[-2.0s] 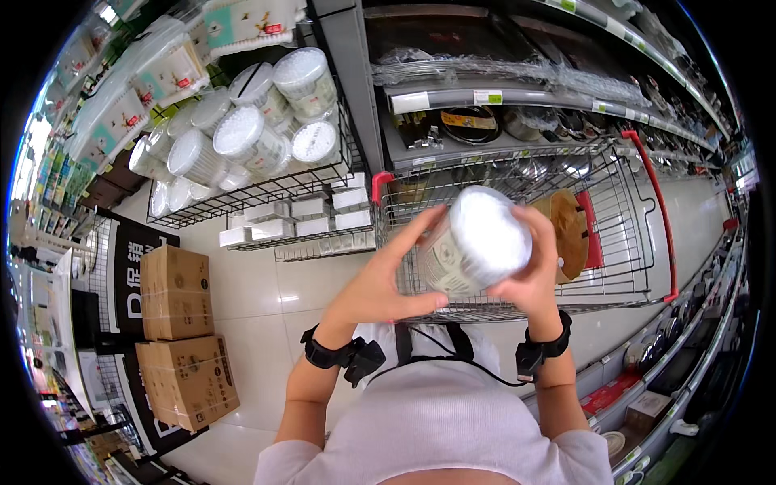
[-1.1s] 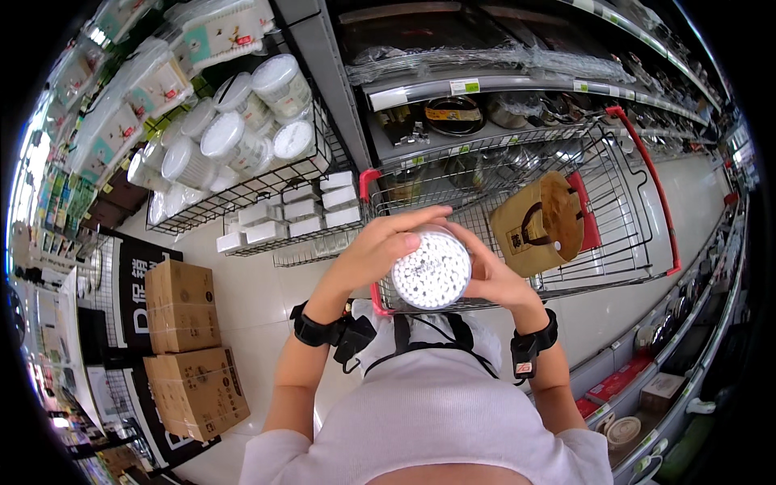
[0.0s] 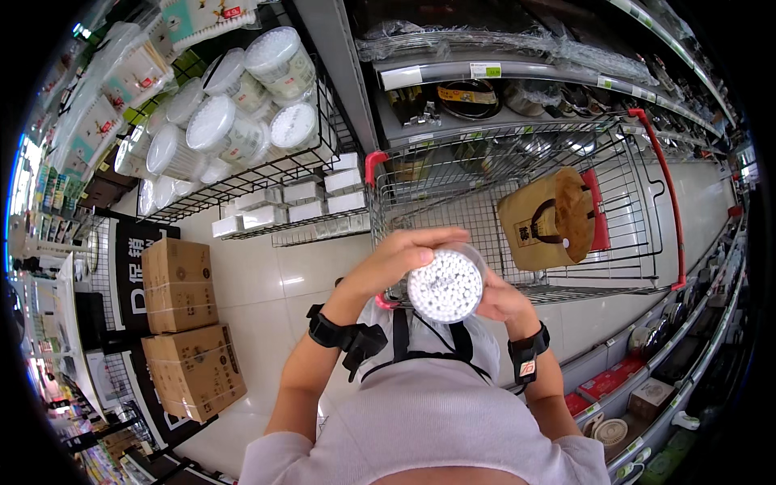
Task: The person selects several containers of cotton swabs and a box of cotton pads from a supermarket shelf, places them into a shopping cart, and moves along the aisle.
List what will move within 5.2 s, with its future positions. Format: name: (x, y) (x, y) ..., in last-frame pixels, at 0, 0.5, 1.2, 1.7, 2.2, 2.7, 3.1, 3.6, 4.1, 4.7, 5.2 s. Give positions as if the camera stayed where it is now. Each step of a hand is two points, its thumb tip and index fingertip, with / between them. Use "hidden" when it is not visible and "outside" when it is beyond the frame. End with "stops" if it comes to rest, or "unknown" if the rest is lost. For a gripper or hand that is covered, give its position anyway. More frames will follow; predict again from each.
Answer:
clear round tub of cotton swabs: (447, 283) (444, 264) (419, 278) (405, 286) (405, 286) (405, 286) (405, 286) (405, 286) (405, 286) (405, 286) hidden
clear round tub of cotton swabs: (227, 131) (227, 131) (227, 131) (227, 131) (227, 131) (235, 132) (354, 208) (337, 270) (389, 236) (418, 246) (428, 253)
left hand: (435, 253)/(461, 236) (395, 269)/(400, 264) (406, 258)/(405, 268) (396, 231)/(401, 227) (256, 185)/(213, 179) (266, 145)/(202, 149) (376, 251)/(328, 180) (353, 317)/(287, 237) (430, 279)/(333, 191) (450, 290)/(378, 199) (454, 297)/(395, 201)
right hand: (485, 291)/(446, 249) (450, 270)/(457, 252) (404, 302)/(402, 282) (422, 234)/(423, 218) (371, 183)/(360, 157) (426, 211)/(416, 185) (565, 196)/(561, 164) (381, 264)/(354, 181) (448, 190)/(401, 175) (463, 194)/(414, 179) (453, 194)/(408, 197)

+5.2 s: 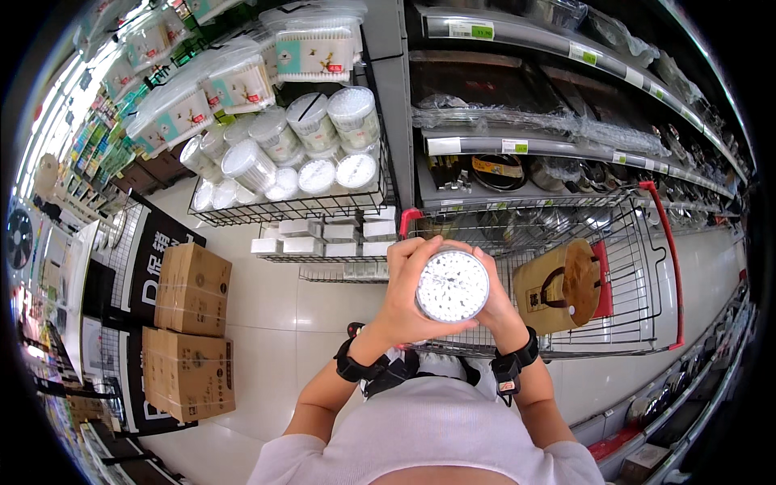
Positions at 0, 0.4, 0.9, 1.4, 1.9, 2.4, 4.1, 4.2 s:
clear round tub of cotton swabs: (452, 285) (457, 287) (456, 290) (455, 292) (455, 294) (455, 286) (506, 310) (505, 312)
left hand: (467, 324)/(435, 239) (466, 324)/(445, 243) (465, 328)/(450, 251) unknown
right hand: (476, 244)/(440, 244) (484, 253)/(451, 249) (480, 260)/(449, 257) unknown

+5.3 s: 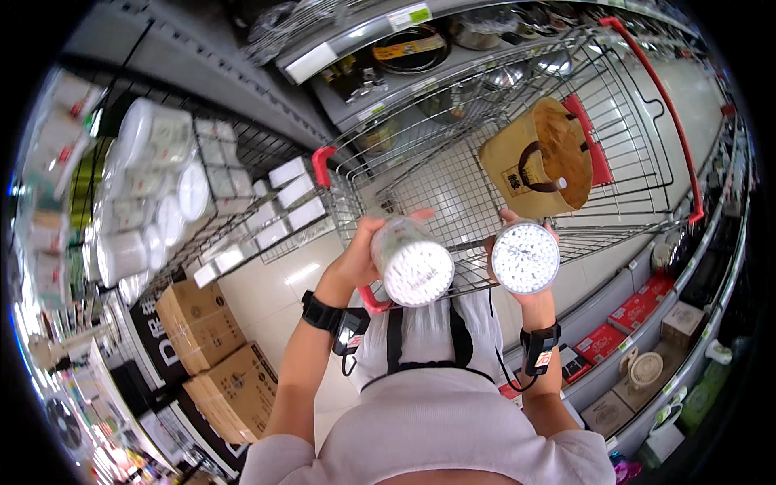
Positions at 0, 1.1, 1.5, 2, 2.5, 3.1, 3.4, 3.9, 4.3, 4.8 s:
clear round tub of cotton swabs: (411, 263) (414, 284) (409, 275) (406, 270) (404, 284) (395, 283) (396, 264) (400, 252) (402, 264) (401, 268)
clear round tub of cotton swabs: (524, 256) (480, 303) (474, 301) (471, 311) (472, 311) (463, 291) (457, 275) (456, 227) (436, 241) (408, 235)
left hand: (387, 215)/(430, 212) (412, 254)/(443, 281) (387, 243)/(427, 260) (380, 227)/(407, 253) (404, 243)/(417, 273) (389, 243)/(413, 269) (380, 230)/(395, 249) (419, 270)/(405, 242) (409, 282)/(408, 262) (413, 284)/(412, 281)
right hand: (548, 222)/(505, 211) (514, 241)/(455, 242) (502, 245)/(443, 249) (504, 251)/(446, 254) (508, 248)/(448, 253) (494, 237)/(446, 242) (493, 226)/(445, 233) (470, 221)/(476, 219) (436, 247)/(449, 234) (397, 246)/(410, 229)

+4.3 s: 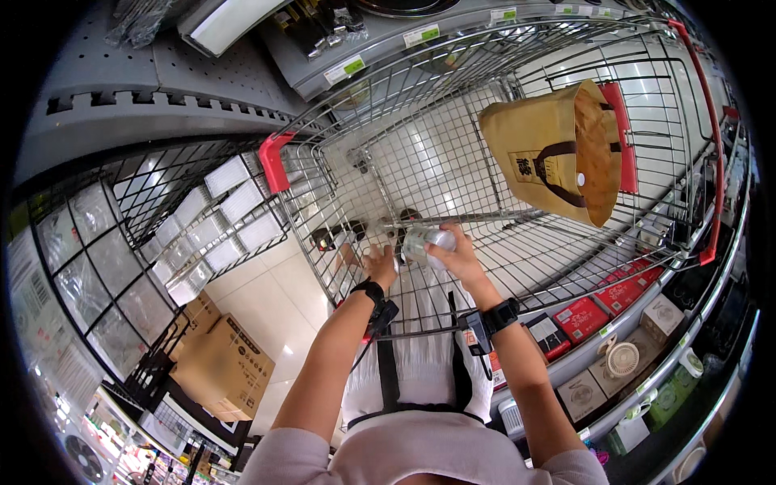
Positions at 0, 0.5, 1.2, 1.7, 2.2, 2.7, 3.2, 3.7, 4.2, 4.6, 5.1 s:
clear round tub of cotton swabs: (428, 245) (391, 228) (373, 240) stops
clear round tub of cotton swabs: (74, 369) (74, 369) (74, 369) (74, 369) (74, 370) (165, 481) outside (213, 483) (307, 460) (381, 361) (390, 228)
left hand: (391, 271)/(389, 247) (398, 288)/(397, 281) (311, 334)/(312, 316) (157, 397)/(146, 393) (103, 368)/(66, 368) (194, 484)/(125, 480) outside (239, 483)/outside (303, 464)/(258, 457) (367, 370)/(341, 316) (382, 326)/(358, 297)
right hand: (427, 248)/(441, 228) (377, 239)/(392, 214) (379, 219)/(384, 202) (204, 316)/(183, 273) (146, 407)/(112, 402) outside/(130, 442) outside/(146, 424) (236, 479)/(201, 408) (379, 443)/(332, 376) (447, 365)/(419, 306) (408, 225)/(401, 197)

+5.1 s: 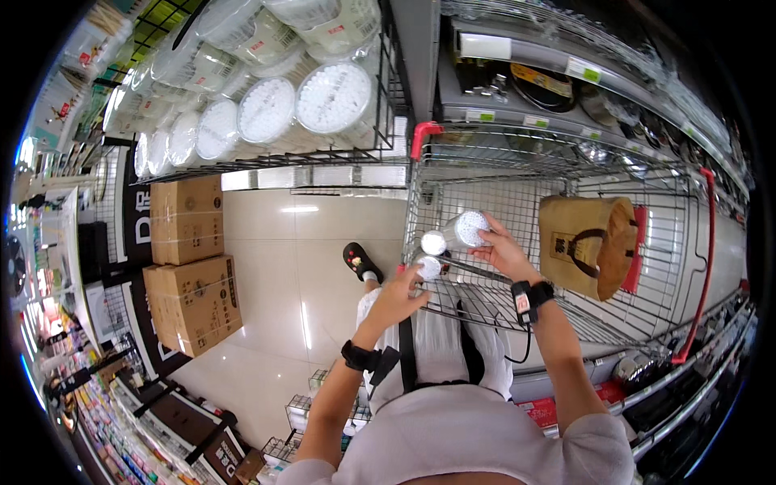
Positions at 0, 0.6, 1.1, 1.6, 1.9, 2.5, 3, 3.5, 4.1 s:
clear round tub of cotton swabs: (467, 230) (440, 224) stops
clear round tub of cotton swabs: (333, 19) (333, 19) (333, 19) (333, 19) (333, 19) (380, 17) (371, 215) (348, 311) (338, 295)
left hand: (429, 297)/(422, 266) (426, 295)/(423, 273) (387, 272)/(386, 248) (301, 204)/(302, 179) (295, 204)/(296, 181) (298, 235)/(298, 209) (351, 268)/(298, 163) (309, 348)/(312, 271) (330, 345)/(331, 250)
right hand: (480, 234)/(480, 217) (447, 237)/(451, 217) (457, 215)/(456, 204) (476, 152)/(485, 115) (372, 66)/outside (401, 47)/(463, 6) (452, 238)/(410, 168) (434, 240)/(351, 227) (400, 313)/(385, 200)

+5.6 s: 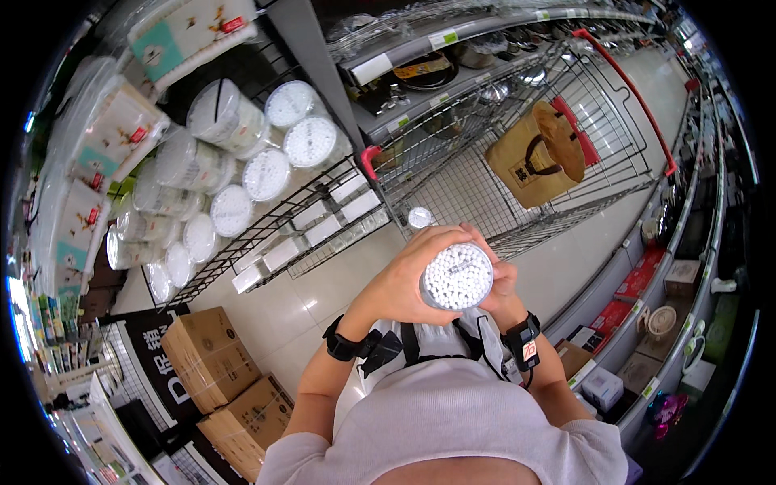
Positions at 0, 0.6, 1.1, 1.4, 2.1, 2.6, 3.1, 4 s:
clear round tub of cotton swabs: (457, 276) (480, 252) (508, 225) (521, 227) (517, 236) (523, 234) (522, 232) (495, 212)
left hand: (455, 311)/(469, 237) (484, 288)/(487, 212) (522, 258)/(511, 189) (530, 258)/(527, 189) unknown
right hand: (496, 273)/(461, 222) (513, 244)/(469, 204) (533, 213)/(486, 184) (531, 198)/(491, 191) (527, 203)/(489, 206) (523, 204)/(489, 209) (524, 201)/(489, 207) (511, 192)/(473, 193)

